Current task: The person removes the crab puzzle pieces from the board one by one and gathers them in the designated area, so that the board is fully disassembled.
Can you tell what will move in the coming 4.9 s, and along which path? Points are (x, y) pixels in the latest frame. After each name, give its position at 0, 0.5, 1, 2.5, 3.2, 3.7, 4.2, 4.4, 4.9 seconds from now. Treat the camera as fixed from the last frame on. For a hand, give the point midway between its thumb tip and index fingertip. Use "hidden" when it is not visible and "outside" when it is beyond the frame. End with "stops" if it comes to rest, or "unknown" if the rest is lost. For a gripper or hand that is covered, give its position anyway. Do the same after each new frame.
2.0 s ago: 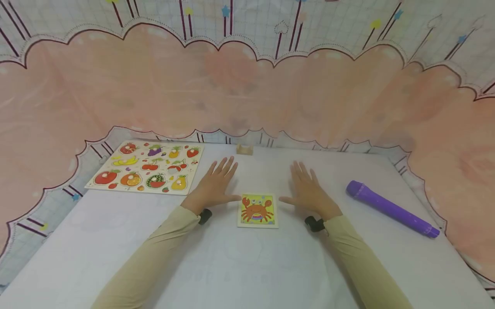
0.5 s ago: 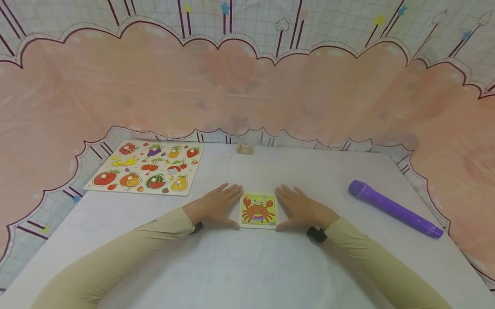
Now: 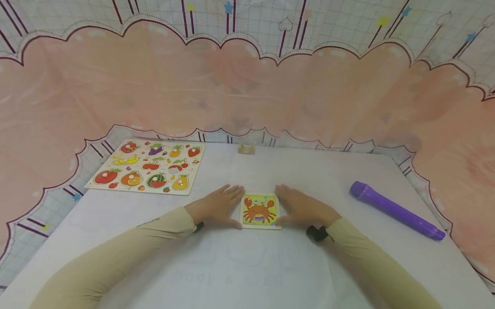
right hand: (269, 205) (264, 198) (260, 200) (258, 201) (257, 203) (253, 202) (249, 201) stops

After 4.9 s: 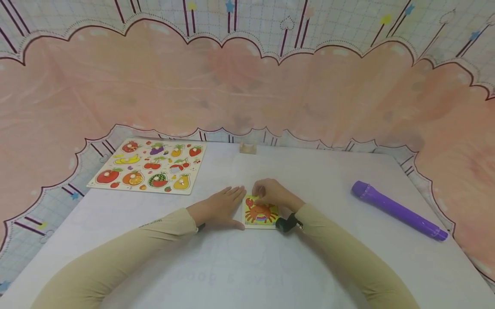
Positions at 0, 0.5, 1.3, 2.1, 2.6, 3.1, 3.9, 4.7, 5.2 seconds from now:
puzzle piece with red crab claw: (251, 202) (251, 201) (251, 201) (251, 201) (257, 190) (276, 164) (269, 165) stops
right hand: (248, 200) (246, 200) (246, 200) (246, 200) (252, 189) (271, 164) (267, 164) (270, 159) (268, 176)

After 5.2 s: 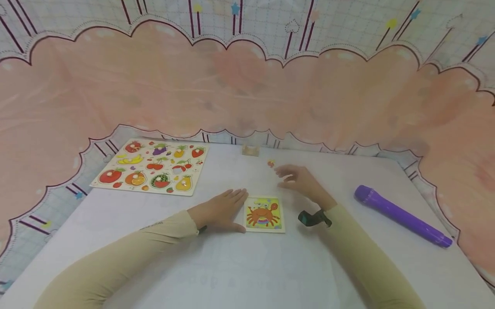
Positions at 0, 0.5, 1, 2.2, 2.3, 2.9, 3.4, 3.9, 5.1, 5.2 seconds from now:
yellow puzzle piece with crab eyes: (263, 203) (263, 203) (262, 203) (262, 202) (262, 202) (262, 202) (262, 202) (263, 201) (275, 183) (280, 179)
right hand: (271, 178) (256, 202) (252, 205) (254, 205) (254, 204) (257, 202) (256, 202) (256, 203) (270, 183) (273, 180)

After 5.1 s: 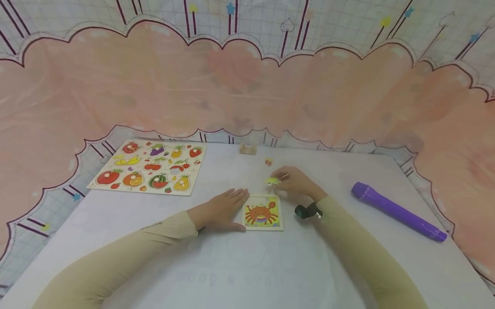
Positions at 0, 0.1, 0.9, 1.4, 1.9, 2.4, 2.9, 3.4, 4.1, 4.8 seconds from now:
yellow puzzle piece with crab eyes: (272, 181) (277, 177) (285, 161) stops
right hand: (267, 182) (271, 178) (280, 162) (279, 162) (279, 161) (279, 157) (268, 185) (261, 204) (264, 208) (264, 208)

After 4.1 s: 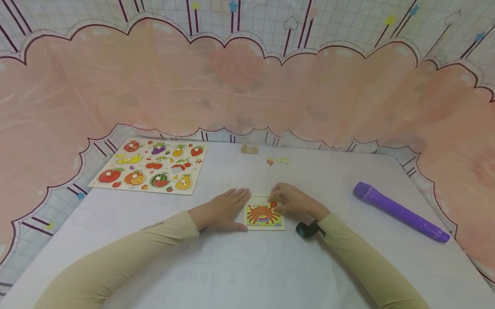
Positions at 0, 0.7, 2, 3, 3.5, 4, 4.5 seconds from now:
puzzle piece with red crab claw: (275, 203) (274, 203) (273, 202) (295, 173) (297, 162) stops
right hand: (266, 208) (265, 207) (268, 201) (290, 173) (294, 163) stops

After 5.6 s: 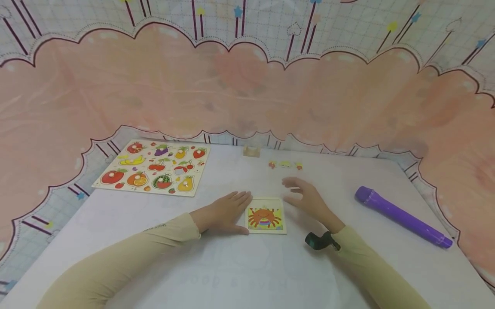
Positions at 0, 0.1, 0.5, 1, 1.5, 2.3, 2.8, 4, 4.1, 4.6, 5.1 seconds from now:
puzzle piece with orange crab legs: (254, 215) (254, 215) (254, 215) (254, 215) (254, 215) (254, 214) (254, 214) (254, 213) (255, 212) (265, 194) (274, 173)
right hand: (278, 189) (273, 193) (258, 205) (254, 210) (250, 214) (251, 213) (252, 212) (252, 211) (252, 211) (263, 195) (272, 174)

